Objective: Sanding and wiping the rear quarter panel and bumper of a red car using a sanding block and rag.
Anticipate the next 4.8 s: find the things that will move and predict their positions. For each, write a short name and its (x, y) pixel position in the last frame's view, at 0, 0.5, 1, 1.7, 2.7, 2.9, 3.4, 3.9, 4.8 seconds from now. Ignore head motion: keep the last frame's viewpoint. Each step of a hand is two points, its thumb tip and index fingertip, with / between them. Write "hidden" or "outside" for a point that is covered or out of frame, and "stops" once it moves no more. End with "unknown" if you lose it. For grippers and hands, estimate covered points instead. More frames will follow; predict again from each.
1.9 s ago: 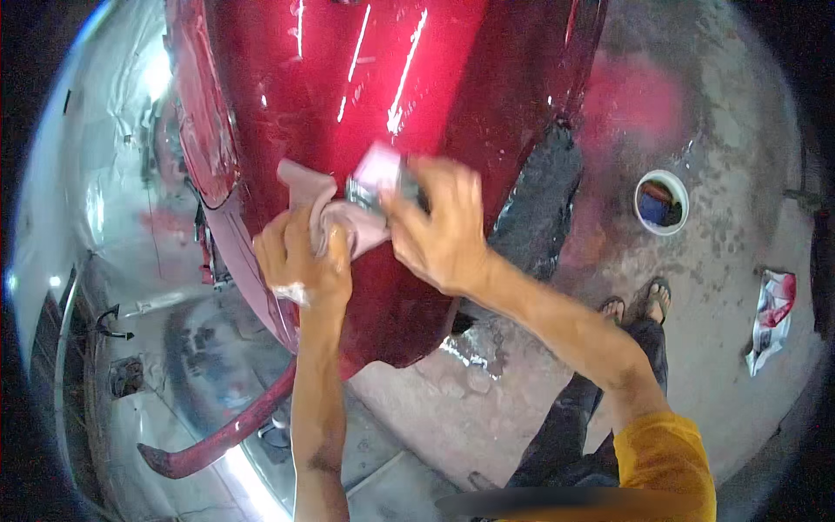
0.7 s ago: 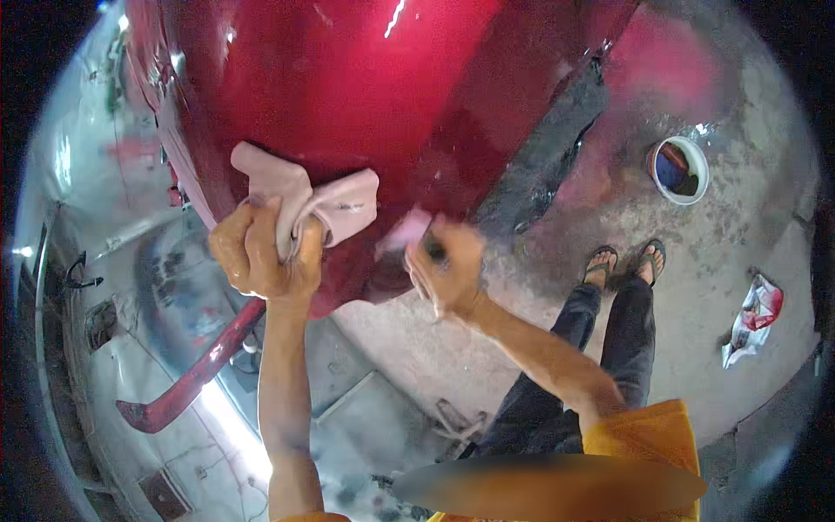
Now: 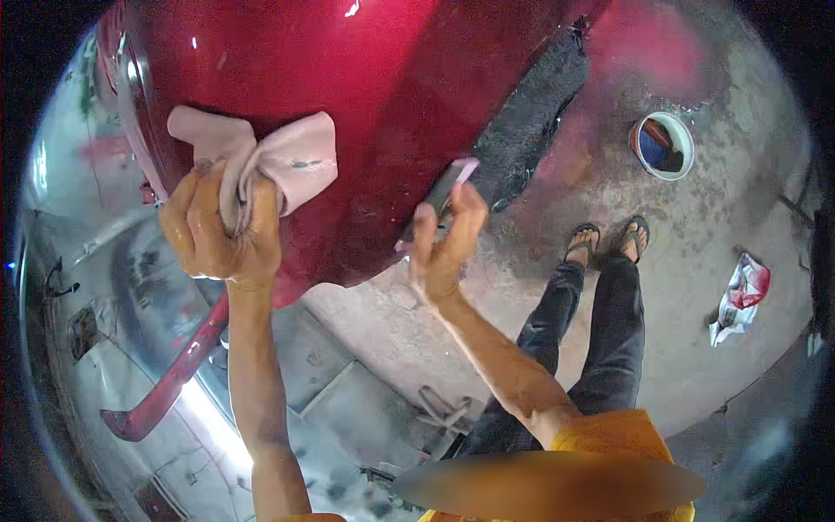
pale pink rag: (250, 163) (281, 169) (264, 189) (237, 186) (268, 173) (239, 178) (270, 169) (262, 190) (275, 55)
pink sanding block wrapped in dark sandpaper: (440, 204) (469, 170) (471, 165) (527, 60) (390, 280) (384, 282) (415, 261) (489, 117) outside
left hand: (255, 169)/(223, 163) (279, 181)/(247, 170) (258, 192)/(231, 184) (256, 187)/(228, 182) (264, 172)/(236, 170) (239, 185)/(205, 179) (253, 180)/(226, 174) (248, 201)/(220, 198) (271, 61)/(243, 36)
right hand: (422, 213)/(456, 191) (459, 167)/(482, 144) (472, 156)/(499, 129) (507, 77)/(531, 59) (392, 269)/(399, 264) (387, 272)/(393, 271) (418, 248)/(424, 243) (477, 125)/(510, 107) outside

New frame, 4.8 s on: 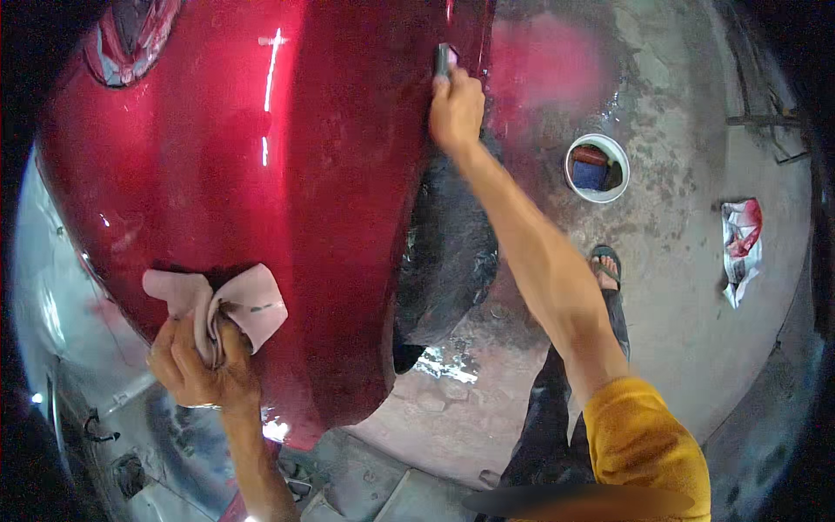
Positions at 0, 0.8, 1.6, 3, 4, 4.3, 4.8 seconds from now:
pale pink rag: (213, 307) (229, 307) (185, 124) (158, 145) (211, 48) (209, 48) (252, 14)
pink sanding block wrapped in dark sandpaper: (445, 70) (390, 181) (413, 217) (260, 17) (356, 124) (299, 33) (331, 66)
left hand: (213, 309)/(187, 303) (233, 314)/(199, 294) (238, 87)/(216, 78) (182, 126)/(161, 109) (248, 6)/(225, 5) (228, 2)/(202, 15) outside
right hand: (445, 82)/(453, 76) (378, 207)/(393, 171) (403, 226)/(413, 203) (262, 72)/(266, 16) (342, 143)/(359, 106) (285, 59)/(310, 18) (330, 83)/(354, 52)

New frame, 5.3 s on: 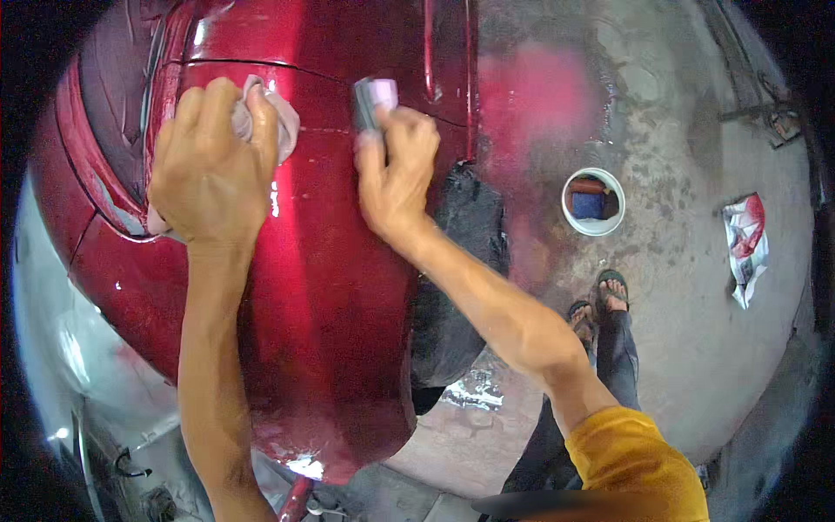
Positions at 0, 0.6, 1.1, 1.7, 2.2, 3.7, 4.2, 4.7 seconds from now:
pale pink rag: (254, 130) (263, 131) (243, 200) (220, 297) (229, 344) (289, 451) (265, 424) (245, 403)
pink sanding block wrapped in dark sandpaper: (373, 115) (417, 146) (317, 197) (324, 228) (289, 214) (269, 347) (347, 358) (379, 372)
left hand: (256, 89)/(230, 110) (264, 96)/(249, 100) (263, 157)/(246, 154) (232, 259)/(219, 277) (233, 320)/(214, 318) (285, 454)/(274, 457) (263, 413)/(235, 418) (247, 391)/(217, 397)
right hand: (373, 147)/(388, 123) (398, 157)/(410, 140) (312, 233)/(318, 184) (324, 261)/(313, 222) (302, 249)/(276, 222) (304, 382)/(273, 375) (352, 386)/(341, 367) (383, 370)/(381, 348)

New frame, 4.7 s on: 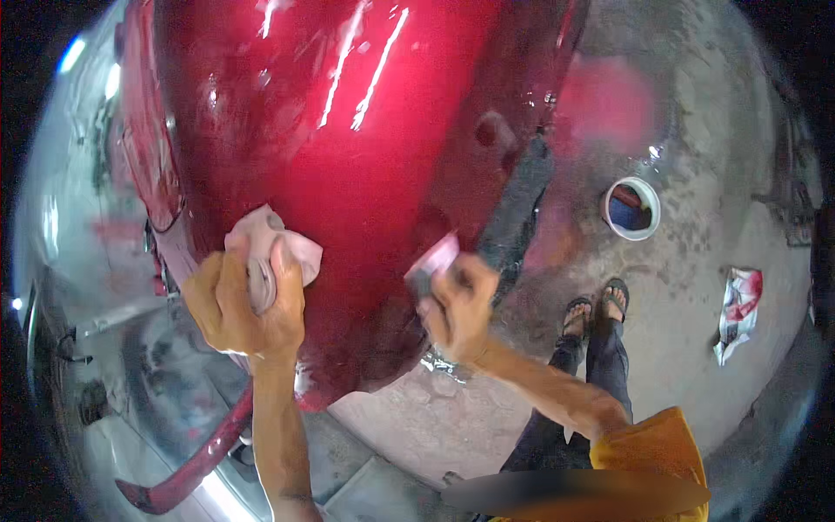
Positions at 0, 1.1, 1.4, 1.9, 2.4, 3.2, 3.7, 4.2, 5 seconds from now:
pale pink rag: (270, 252) (284, 248) (263, 247) (261, 242) (262, 230) (265, 224) (271, 301) (291, 374) (282, 355)
pink sanding block wrapped in dark sandpaper: (437, 271) (392, 83) (342, 191) (263, 97) (390, 16) (397, 157) (375, 188) (310, 261) (293, 248)
left hand: (279, 238)/(235, 232) (288, 240)/(251, 226) (266, 235)/(230, 230) (266, 229)/(232, 226) (265, 220)/(229, 212) (261, 207)/(243, 215) (265, 287)/(247, 285) (285, 369)/(280, 370) (270, 351)/(272, 355)
right hand: (438, 271)/(454, 242) (387, 146)/(376, 83) (371, 197)/(325, 156) (310, 133)/(263, 94) (366, 74)/(384, 20) (377, 198)/(384, 153) (360, 234)/(360, 197) (329, 298)/(304, 279) (320, 287)/(285, 268)

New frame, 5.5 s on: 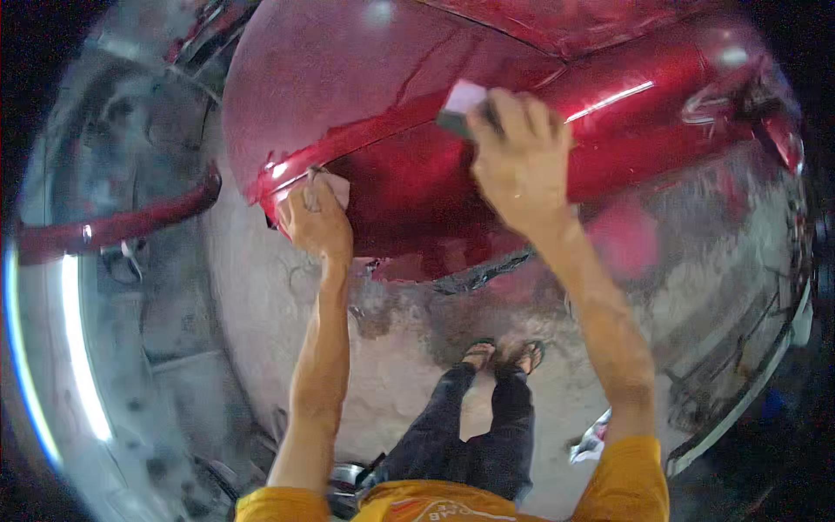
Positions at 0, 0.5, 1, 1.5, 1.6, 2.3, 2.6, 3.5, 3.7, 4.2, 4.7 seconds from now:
pale pink rag: (326, 191) (327, 192) (343, 181) (334, 188) (329, 183) (324, 193) (326, 201) (355, 192) (479, 153) (645, 116) (677, 118)
pink sanding block wrapped in dark sandpaper: (472, 112) (495, 146) (571, 150) (480, 152) (513, 130) (658, 76) (596, 137) (567, 157) (657, 142) (626, 179) (638, 178)
left hand: (313, 179)/(303, 185) (321, 181)/(315, 184) (334, 174)/(324, 177) (320, 182)/(313, 187) (321, 176)/(313, 181) (321, 180)/(308, 182) (318, 191)/(309, 193) (356, 183)/(337, 171) (493, 155)/(481, 129) (665, 145)/(673, 134) (689, 159)/(690, 149)
right hand: (476, 147)/(471, 113) (485, 177)/(479, 146) (546, 172)/(559, 139) (482, 185)/(459, 151) (503, 165)/(490, 127) (636, 92)/(658, 69) (579, 157)/(599, 134) (547, 160)/(582, 153) (631, 135)/(657, 142) (615, 182)/(639, 181) (629, 174)/(640, 179)

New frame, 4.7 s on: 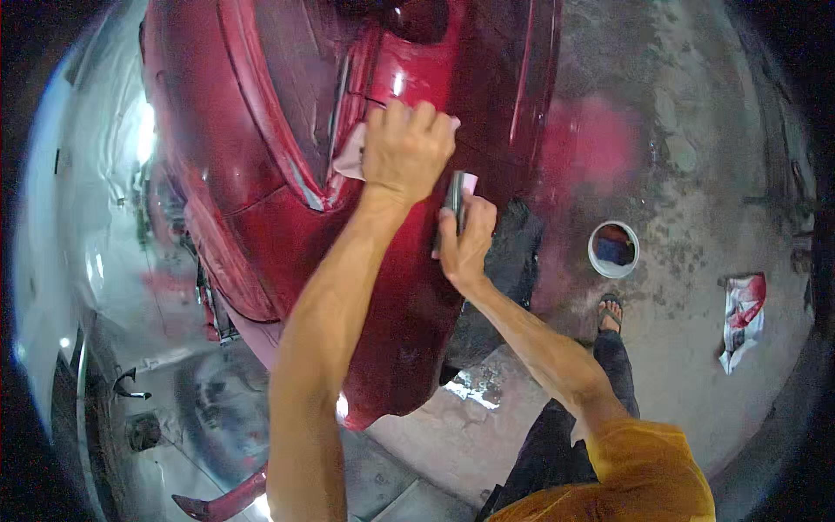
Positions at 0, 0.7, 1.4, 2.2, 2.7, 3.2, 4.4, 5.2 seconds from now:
pale pink rag: (385, 146) (387, 130) (410, 127) (604, 248) (606, 250) (602, 243) (305, 211) (337, 346)
pink sanding block wrapped in dark sandpaper: (457, 202) (477, 155) (509, 205) (614, 334) (635, 320) (610, 331) (681, 343) (677, 351)
left hand: (449, 134)/(433, 132) (437, 106)/(422, 89) (445, 122)/(442, 95) (611, 253)/(607, 240) (613, 258)/(610, 242) (598, 246)/(596, 229) (334, 227)/(293, 217) (342, 351)/(333, 355)
right hand: (442, 217)/(461, 196) (460, 158)/(475, 141) (492, 208)/(496, 207) (618, 329)/(614, 326) (639, 321)/(635, 314) (623, 324)/(616, 313) (677, 327)/(668, 331) (680, 333)/(674, 337)

